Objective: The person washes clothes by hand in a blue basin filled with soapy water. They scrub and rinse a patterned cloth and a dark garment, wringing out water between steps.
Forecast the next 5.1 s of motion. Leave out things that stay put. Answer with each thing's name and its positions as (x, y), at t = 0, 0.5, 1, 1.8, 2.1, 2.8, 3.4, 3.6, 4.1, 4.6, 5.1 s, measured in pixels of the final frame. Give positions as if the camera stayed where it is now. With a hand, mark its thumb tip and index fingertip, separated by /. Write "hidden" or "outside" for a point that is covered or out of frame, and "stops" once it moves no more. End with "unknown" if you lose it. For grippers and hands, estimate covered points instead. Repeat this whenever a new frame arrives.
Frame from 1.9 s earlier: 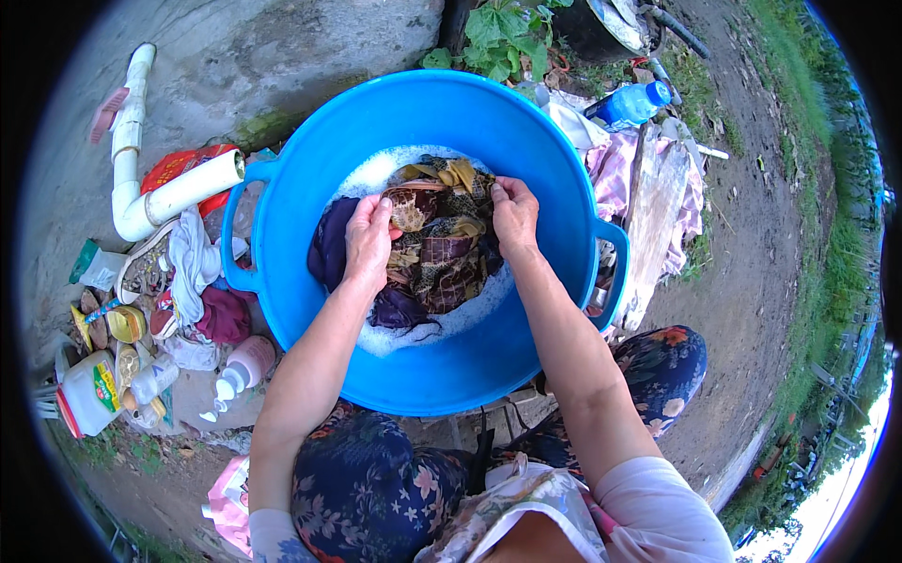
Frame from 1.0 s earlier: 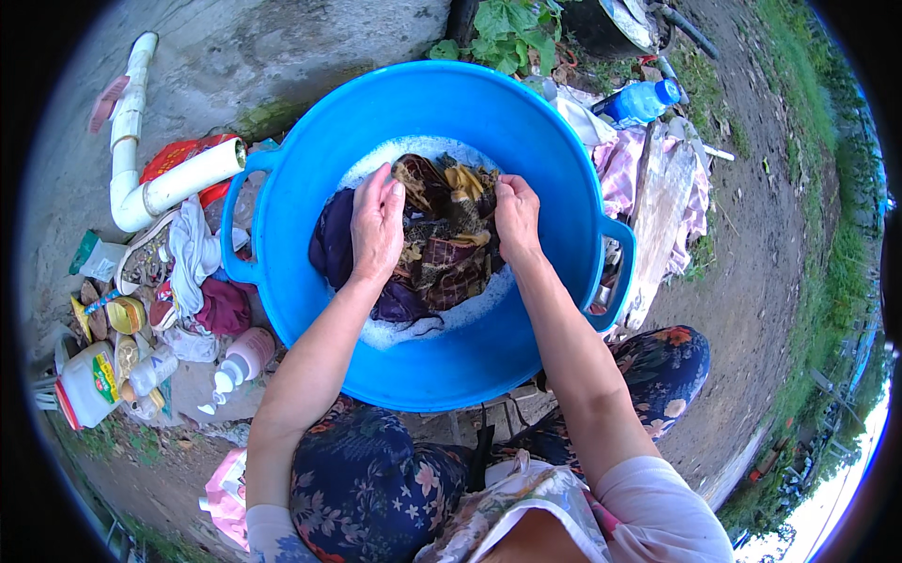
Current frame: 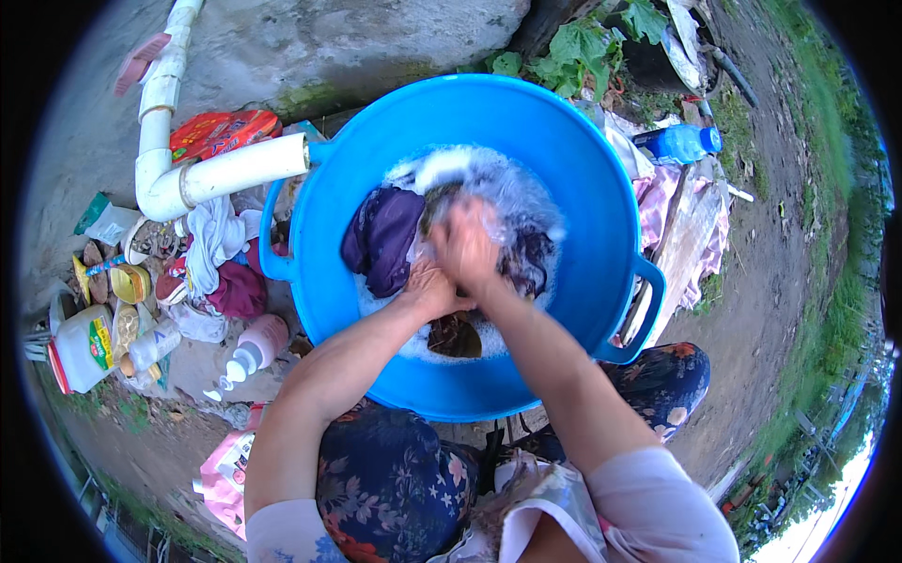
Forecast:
yellow-brown patterned cloth: (454, 274) (457, 277) (485, 241) (456, 271) (479, 207) (489, 276) (482, 276) (467, 271) (484, 237) (486, 219) (466, 253)
left hand: (469, 303)/(464, 245) (465, 292)/(451, 233) (490, 311)/(500, 274) (460, 287)/(455, 254) (475, 228)/(463, 194) (466, 258)/(449, 233) (476, 296)/(463, 218) (450, 276)/(439, 219) (472, 253)/(475, 226) (490, 258)/(450, 200) (451, 302)/(453, 264)
right hand: (436, 230)/(450, 223) (452, 214)/(467, 207) (500, 183)/(507, 180) (445, 236)/(466, 212) (503, 126)/(496, 117) (500, 210)/(508, 203) (463, 190)/(470, 169) (473, 254)/(485, 240) (529, 179)/(537, 175) (556, 214)/(562, 209) (424, 278)/(434, 262)

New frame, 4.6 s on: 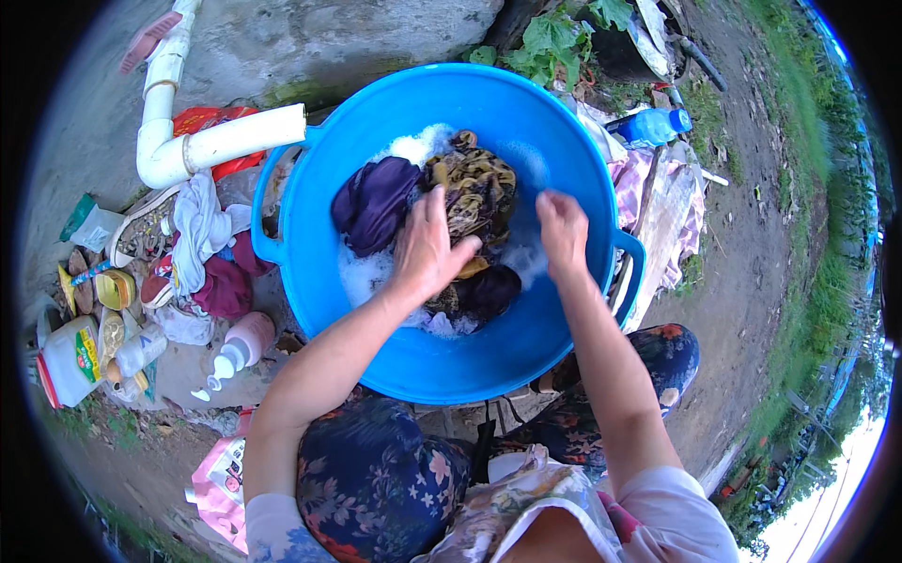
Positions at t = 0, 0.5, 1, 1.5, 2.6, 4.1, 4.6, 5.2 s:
yellow-brown patterned cloth: (471, 204) (451, 242) (456, 263) (465, 242) (459, 242) (508, 277) (498, 236) (607, 172)
left hand: (475, 242)/(434, 187) (437, 292)/(438, 254) (439, 272)/(437, 241) (465, 269)/(432, 211) (452, 227)/(439, 223) (579, 184)/(575, 173) (381, 195)/(371, 107) (339, 56)/(333, 35)
right hand: (538, 198)/(543, 194) (411, 266)/(420, 251) (431, 216)/(445, 206) (463, 210)/(475, 191) (496, 260)/(481, 232) (531, 243)/(541, 180) (677, 168)/(651, 159) unknown

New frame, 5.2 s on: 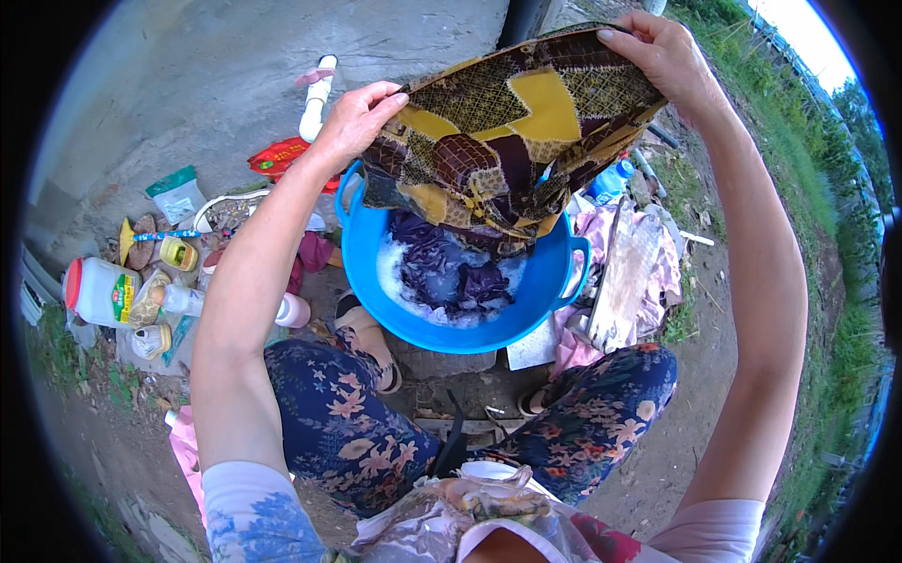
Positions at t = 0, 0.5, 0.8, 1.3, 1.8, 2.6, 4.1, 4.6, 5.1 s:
yellow-brown patterned cloth: (500, 134) (473, 178) (425, 156) (490, 162) (481, 153) (487, 176) (489, 240) (464, 210) (475, 246)
left hand: (403, 100)/(401, 99) (488, 95)/(493, 92) (409, 54)/(421, 49) (361, 83)/(367, 64) (393, 86)/(414, 75) (438, 187)/(435, 171) (495, 234)/(488, 218) (406, 200)/(460, 206) (457, 211)/(466, 211)
right hand: (600, 35)/(603, 37) (479, 96)/(500, 94) (482, 207)/(489, 206) (590, 83)/(583, 62) (547, 12)/(536, 24) (601, 136)/(597, 136) (476, 195)/(488, 190) (475, 179)/(497, 165) (499, 220)/(512, 217)

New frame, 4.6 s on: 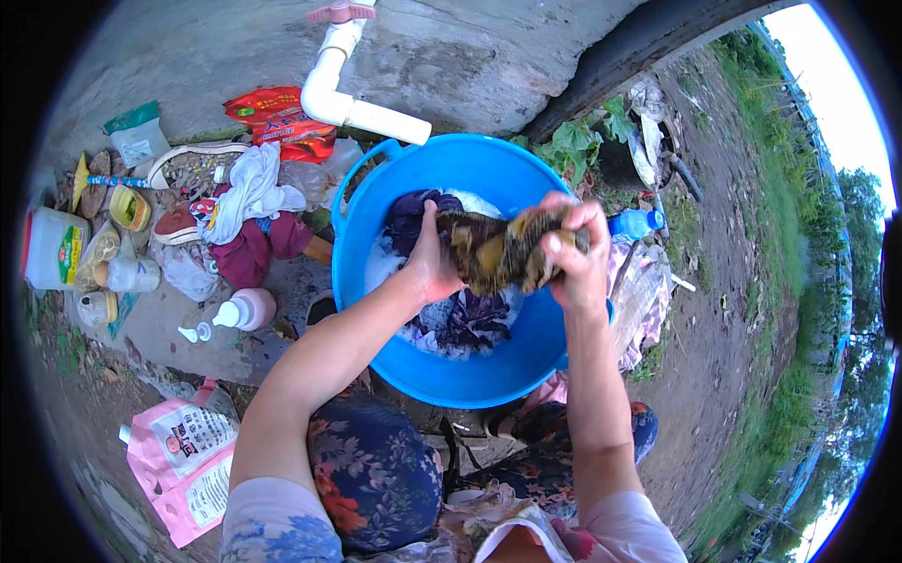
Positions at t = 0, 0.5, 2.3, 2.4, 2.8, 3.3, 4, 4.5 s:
yellow-brown patterned cloth: (500, 249) (491, 276) (517, 351) (565, 346) (427, 207) (232, 146) (266, 184) (266, 184)
dark purple-black garment: (465, 320) (465, 320) (465, 320) (465, 320) (465, 320) (465, 320) (527, 285) (511, 281)
left hand: (424, 205)/(483, 224) (483, 234)/(489, 232) (548, 395)/(549, 385) (554, 365)/(563, 335) (429, 272)/(416, 201) (238, 164)/(218, 127) (434, 288)/(468, 231) (446, 321)/(441, 300)
right hand: (545, 244)/(569, 227) (527, 257)/(539, 255) (489, 337)/(489, 331) (530, 294)/(506, 292) (503, 229)/(467, 214) (508, 290)/(504, 284) (542, 305)/(539, 283) (553, 287)/(556, 262)

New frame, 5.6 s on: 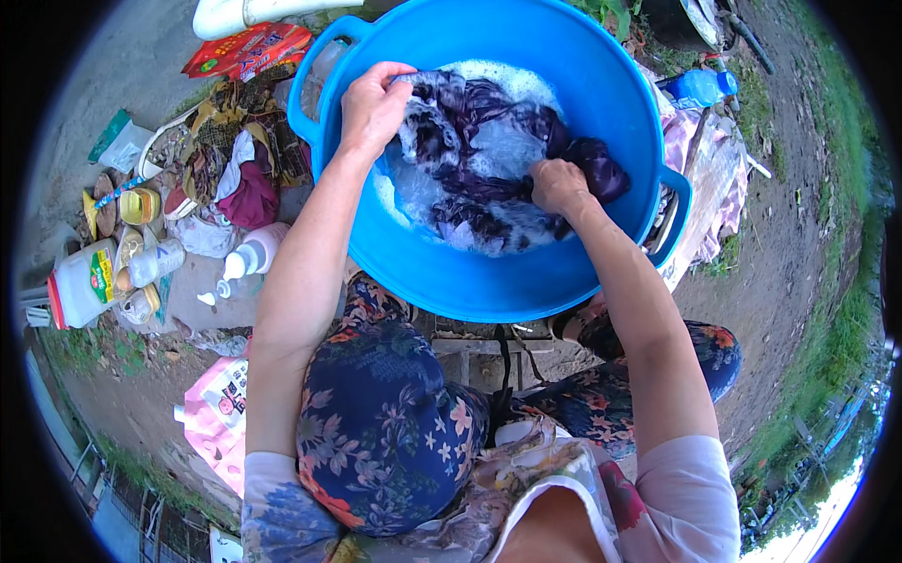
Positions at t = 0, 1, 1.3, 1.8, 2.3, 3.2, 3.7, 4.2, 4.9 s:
purple garment with pale lining: (451, 120) (501, 92) (477, 119) (484, 89) (498, 123) (531, 160) (462, 120) (509, 123) (549, 137)
dark purple-black garment: (543, 190) (507, 212) stops
left hand: (408, 87)/(406, 71) (424, 92)/(423, 74) (426, 186)/(420, 163) (428, 61)/(458, 61) (507, 116)/(502, 98) (557, 106)/(546, 115) (451, 128)/(437, 97) (489, 93)/(496, 105) (558, 152)/(550, 107)
right hand: (532, 191)/(528, 179) (552, 99)/(557, 96) (499, 161)/(495, 122) (547, 71)/(501, 73) (517, 101)/(515, 93) (553, 98)/(519, 108) (476, 114)/(482, 78) (500, 100)/(512, 100) (597, 83)/(522, 79)

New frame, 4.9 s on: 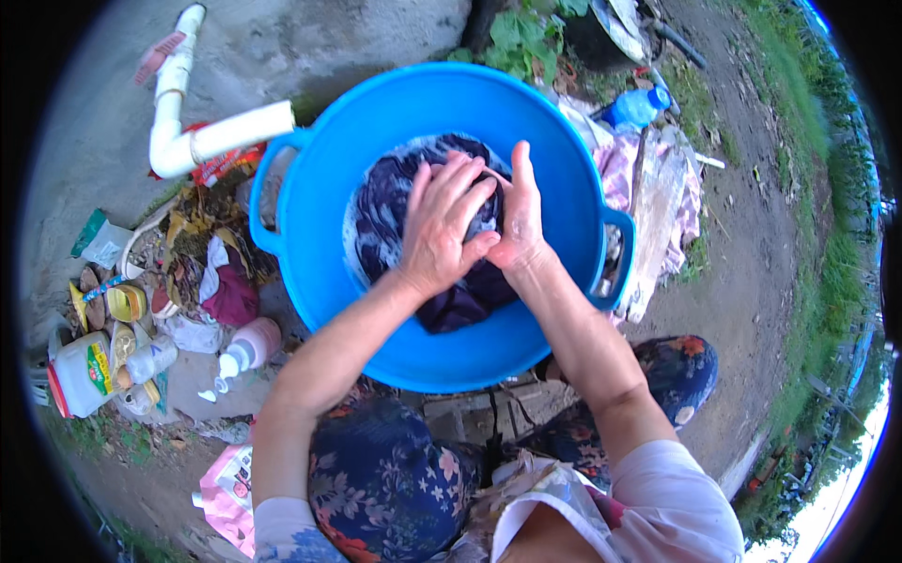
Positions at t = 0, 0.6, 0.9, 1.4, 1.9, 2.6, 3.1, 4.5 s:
purple garment with pale lining: (486, 214) (468, 214) (479, 213) (465, 204) (484, 189) (443, 194) (416, 182) (459, 214)
left hand: (498, 225)/(485, 181) (417, 167)/(440, 182) (444, 184)/(450, 177) (431, 165)/(463, 175) (433, 191)/(423, 181) (448, 210)/(456, 198) (383, 156)/(407, 152) (437, 196)/(445, 194)
right hand: (527, 144)/(456, 156) (505, 197)/(500, 193) (545, 184)/(553, 167) (506, 205)/(507, 201) (544, 169)/(540, 161) (487, 181)/(494, 173) (486, 258)/(478, 244) (452, 176)/(445, 177)

